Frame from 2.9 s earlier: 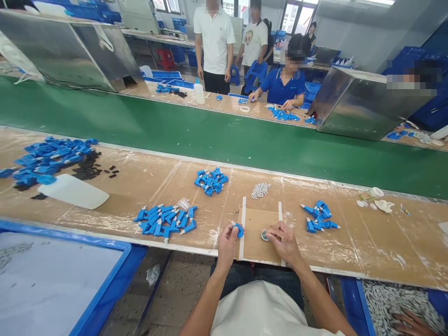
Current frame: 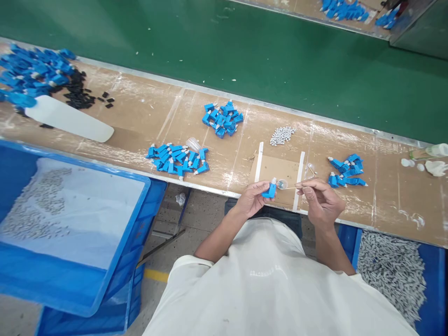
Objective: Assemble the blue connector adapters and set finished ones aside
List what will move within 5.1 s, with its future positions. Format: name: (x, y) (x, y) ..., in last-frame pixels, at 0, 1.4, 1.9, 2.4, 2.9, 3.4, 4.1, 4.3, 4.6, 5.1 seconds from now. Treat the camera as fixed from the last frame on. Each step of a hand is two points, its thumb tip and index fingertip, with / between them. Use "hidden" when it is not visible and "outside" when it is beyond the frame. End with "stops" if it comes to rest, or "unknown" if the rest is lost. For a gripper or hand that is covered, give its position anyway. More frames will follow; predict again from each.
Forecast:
blue connector adapter with white tip: (270, 190) (266, 190) (265, 186) (281, 192) (279, 192) (276, 191) (279, 202) (282, 207) stops
thin wooden applicator stick: (292, 189) hidden (296, 162) (295, 187) (292, 187) (288, 187) (292, 198) (297, 200) (302, 204) (299, 204)
tiny gray-white insert: hidden (286, 140) (294, 160) (293, 188) (287, 188) (285, 186) hidden hidden hidden hidden
left hand: (272, 185)/(272, 186) (266, 185)/(267, 185) (267, 182)/(267, 181) (280, 188)/(279, 183) (278, 188)/(274, 184) (278, 183)/(271, 188) (285, 194)/(275, 199) (286, 198)/(279, 204) stops
right hand: (305, 187)/(299, 185) (285, 143)/(283, 148) (293, 154)/(292, 158) (298, 191)/(292, 188) (289, 192)/(286, 189) (288, 189)/(285, 187) (295, 196)/(291, 197) (303, 201)/(294, 207) (295, 211)/(295, 209) (293, 214)/(290, 208)

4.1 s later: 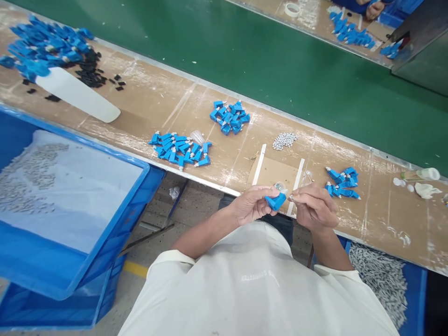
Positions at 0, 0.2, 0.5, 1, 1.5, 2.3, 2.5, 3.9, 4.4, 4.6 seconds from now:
blue connector adapter with white tip: (277, 201) (279, 206) (281, 209) (278, 207) (275, 205) (286, 214) (286, 221) hidden hidden hidden
thin wooden applicator stick: (289, 199) (293, 202) (297, 207) (294, 206) (290, 212) hidden hidden (313, 202) hidden hidden
left hand: (283, 193)/(272, 199) (284, 197)/(276, 203) (286, 199)/(279, 205) (286, 197)/(277, 205) (281, 196)/(273, 203) (294, 211)/(283, 213) (297, 220)/(284, 218) (240, 105)/(234, 98) (245, 149)/(242, 139) (254, 172)/(252, 165)
right hand: (292, 197)/(289, 198) (299, 203)/(291, 207) (290, 213)/(290, 211) (287, 216)/(285, 210) (294, 207)/(295, 204) (295, 214)/(283, 203) (293, 218)/(284, 208) (318, 208)/(309, 203) (341, 197)/(337, 194) (336, 185)/(329, 184)

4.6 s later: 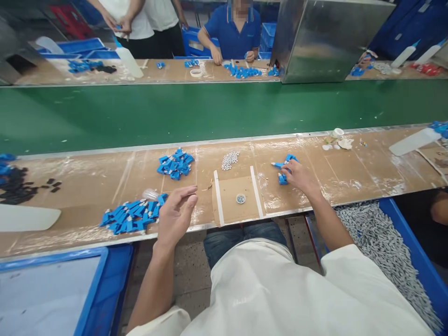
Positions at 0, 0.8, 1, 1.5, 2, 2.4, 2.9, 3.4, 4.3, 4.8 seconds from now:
blue connector adapter with white tip: (286, 172) (253, 181) (250, 181) (238, 185) (225, 189) (232, 189) (261, 188) (246, 203) (215, 202) (219, 201)
thin wooden applicator stick: hidden hidden hidden (253, 176) hidden hidden hidden hidden (246, 193) (247, 195)
left hand: (197, 195)/(197, 191) (245, 189)/(247, 179) (249, 190)/(247, 181) (233, 188)/(237, 180) (224, 190)/(227, 190) (236, 188)/(231, 191) (246, 194)/(253, 185) (240, 202)/(247, 195) (215, 198)/(214, 198) (218, 201)/(216, 198)
right hand: (282, 170)/(280, 171) (250, 187)/(249, 182) (251, 184)/(245, 179) (253, 184)/(252, 175) (229, 201)/(223, 191) (237, 197)/(230, 189) (263, 196)/(255, 185) (257, 202)/(251, 201) (239, 192)/(239, 194) (241, 197)/(239, 199)

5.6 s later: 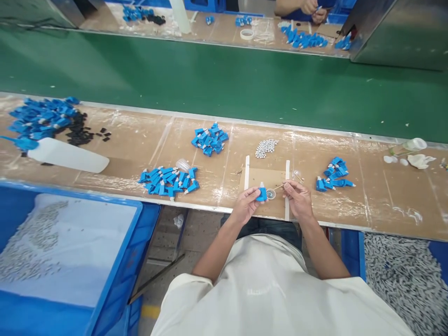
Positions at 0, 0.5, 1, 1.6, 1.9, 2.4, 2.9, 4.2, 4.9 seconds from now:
blue connector adapter with white tip: (262, 194) (267, 198) (266, 199) (265, 200) (262, 199) (251, 194) (241, 187) (249, 188) (260, 185)
thin wooden applicator stick: (281, 186) (280, 192) (277, 193) (275, 193) (283, 189) (274, 189) hidden hidden (269, 178)
tiny gray-white insert: hidden hidden hidden hidden hidden hidden hidden (269, 152) (268, 178)
left hand: (263, 190)/(263, 190) (267, 192)/(269, 197) (266, 193)/(268, 198) (266, 194)/(268, 196) (262, 194)/(266, 196) (252, 192)/(256, 190) (241, 187)/(246, 180) (249, 184)/(253, 182) (260, 178)/(262, 179)
right hand: (284, 185)/(282, 183) (288, 190)/(283, 190) (283, 192)/(277, 192) (279, 194)/(273, 195) (291, 187)/(287, 186) (273, 191)/(270, 188) (268, 160)/(264, 161) (263, 153)/(264, 157) (269, 176)/(269, 179)

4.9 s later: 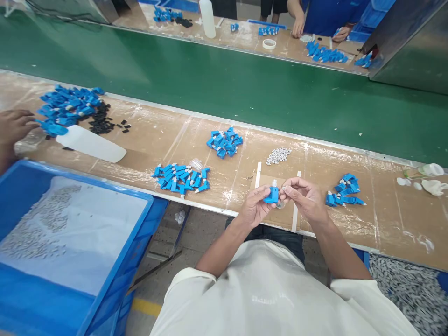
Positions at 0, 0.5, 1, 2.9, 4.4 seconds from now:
blue connector adapter with white tip: (272, 194) (273, 201) (275, 204) (228, 131) hidden
thin wooden applicator stick: (283, 189) (280, 193) (281, 196) (302, 199) hidden
left hand: (273, 188)/(274, 188) (274, 196)/(277, 198) (275, 198)/(275, 200) (230, 128)/(228, 133) (301, 278)/(305, 271)
right hand: (285, 188)/(282, 190) (281, 194)/(279, 198) (284, 198)/(277, 202) (315, 208)/(302, 200) (329, 208)/(333, 206)

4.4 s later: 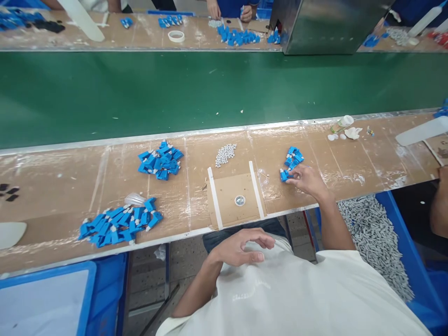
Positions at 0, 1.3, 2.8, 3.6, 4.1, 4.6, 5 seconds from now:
blue connector adapter with white tip: (285, 175) (283, 174) (213, 192) (217, 200) (225, 204) stops
thin wooden applicator stick: hidden hidden (245, 192) (242, 193) (239, 190) (234, 194) (231, 194)
left hand: (267, 261)/(275, 250) (255, 247)/(271, 229) (211, 186)/(213, 187) (217, 196)/(217, 195) (223, 198)/(228, 201) stops
right hand: (286, 180)/(289, 177) (282, 171)/(287, 177) (243, 194)/(245, 190) (242, 192)/(241, 194) (246, 184)/(245, 185) (240, 191)/(235, 192) (237, 193)/(231, 193)

